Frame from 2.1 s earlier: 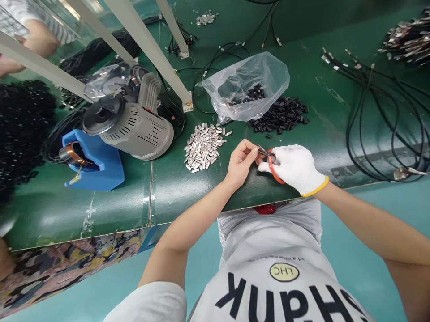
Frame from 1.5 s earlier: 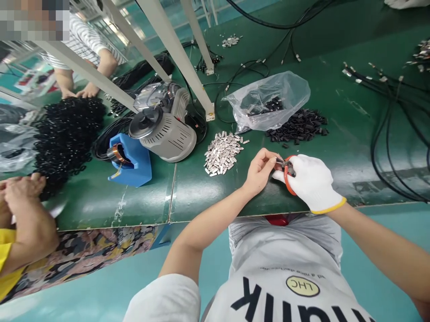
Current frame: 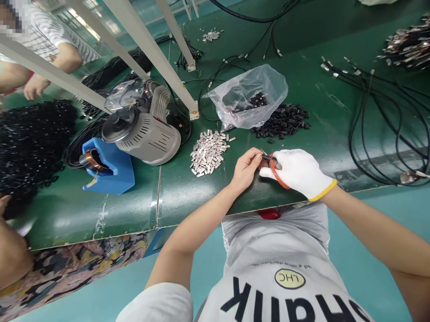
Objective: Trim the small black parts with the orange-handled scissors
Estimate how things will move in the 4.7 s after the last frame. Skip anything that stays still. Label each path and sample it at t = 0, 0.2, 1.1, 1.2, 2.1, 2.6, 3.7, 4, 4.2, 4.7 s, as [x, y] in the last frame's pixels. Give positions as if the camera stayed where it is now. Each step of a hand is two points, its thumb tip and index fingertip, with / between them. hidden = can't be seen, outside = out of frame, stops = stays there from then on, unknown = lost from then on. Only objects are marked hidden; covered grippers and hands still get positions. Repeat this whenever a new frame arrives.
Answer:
orange-handled scissors: [272, 162] [272, 161] [271, 161] [270, 160] [269, 160] [269, 159] [278, 155] [294, 148] [309, 144] [317, 141]
left hand: [263, 155]/[265, 160] [263, 154]/[264, 158] [260, 152]/[261, 158] [259, 151]/[261, 156] [261, 152]/[262, 158] [261, 152]/[261, 157] [270, 155]/[266, 154] [239, 141]/[241, 139] [239, 137]/[238, 135] [261, 136]/[260, 134]
right hand: [262, 171]/[279, 166] [261, 170]/[278, 165] [261, 167]/[279, 165] [262, 166]/[278, 164] [260, 166]/[277, 166] [261, 165]/[278, 165] [269, 160]/[271, 153] [278, 151]/[281, 145] [291, 145]/[294, 139] [299, 142]/[301, 136]

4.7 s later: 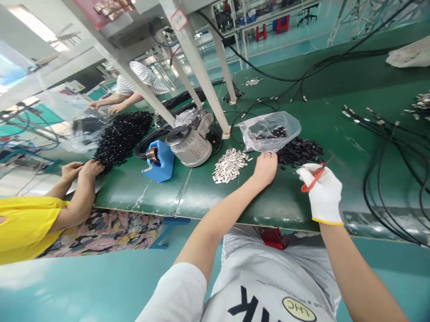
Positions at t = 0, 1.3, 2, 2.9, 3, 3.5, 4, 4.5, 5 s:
orange-handled scissors: [318, 174] [279, 180] [284, 183] [286, 186] stops
left hand: [274, 161]/[275, 160] [275, 182]/[273, 184] [270, 177]/[266, 181] [269, 181]/[266, 183] [269, 181]/[266, 183] [270, 182]/[266, 184] [271, 181]/[266, 184] stops
right hand: [302, 171]/[306, 167] [283, 184]/[272, 175] [277, 187]/[293, 185] [281, 193]/[298, 188] [280, 193]/[297, 187] [282, 193]/[296, 186] [282, 193]/[297, 186] [281, 191]/[297, 186] [282, 191]/[299, 188]

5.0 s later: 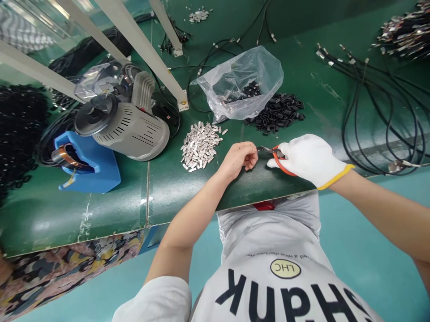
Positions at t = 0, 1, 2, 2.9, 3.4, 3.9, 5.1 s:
small black part: [261, 153] [261, 150] [270, 164] [264, 159] stops
left hand: [257, 151]/[254, 157] [258, 151]/[255, 156] [267, 168]/[262, 171] [262, 157]/[256, 161] stops

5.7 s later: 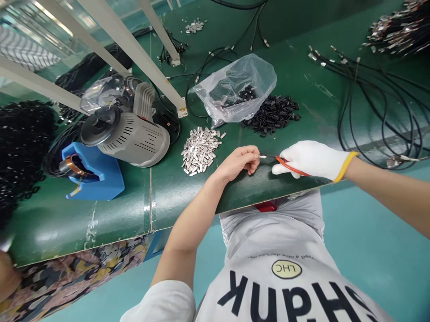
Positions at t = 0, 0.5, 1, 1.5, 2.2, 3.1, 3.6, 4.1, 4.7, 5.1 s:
orange-handled scissors: [281, 161] [279, 157] [287, 121] [285, 121] [269, 146] [320, 100] [318, 100] [278, 144] [265, 153] [264, 154]
small black part: [270, 159] [259, 148] hidden hidden hidden hidden hidden hidden hidden hidden
small silver metal insert: [263, 157] [241, 130] [221, 133] hidden hidden hidden hidden hidden hidden hidden
small black part: hidden hidden hidden hidden hidden hidden [254, 76] [254, 145] [251, 152] [253, 154]
left hand: [261, 157]/[255, 162] [239, 137]/[242, 145] [216, 138]/[217, 144] [222, 134]/[223, 133] [244, 145]/[243, 150] [255, 92]/[255, 91] [250, 79]/[254, 80] [252, 144]/[251, 143] [249, 149]/[247, 149] [249, 149]/[246, 150]
right hand: [273, 173]/[295, 173] [267, 168]/[279, 178] [282, 131]/[301, 125] [291, 124]/[302, 124] [270, 151]/[284, 146] [313, 91]/[307, 99] [311, 91]/[307, 99] [271, 150]/[277, 143] [262, 161]/[273, 151] [260, 162]/[275, 153]

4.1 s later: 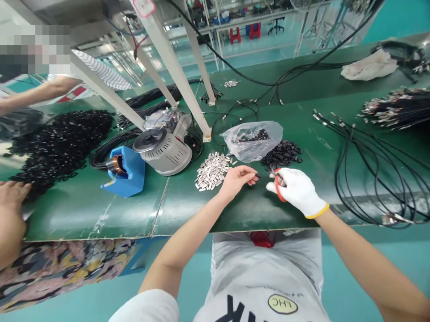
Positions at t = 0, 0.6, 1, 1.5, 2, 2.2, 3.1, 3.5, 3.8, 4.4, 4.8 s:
orange-handled scissors: [277, 180] [266, 185] [266, 186] stops
small black part: [257, 176] [255, 181] stops
left hand: [256, 175]/[255, 174] [253, 179]/[251, 178] [253, 179]/[250, 179] [253, 179]/[250, 179] [254, 180]/[253, 181] [254, 180]/[252, 182] [253, 180]/[254, 183] stops
right hand: [271, 183]/[277, 179] [262, 191]/[274, 185] [261, 192]/[275, 186] [261, 192]/[277, 189] [258, 195]/[275, 191] [257, 194]/[275, 191] [255, 193]/[273, 192] [257, 193]/[275, 192] [257, 191]/[274, 191] stops

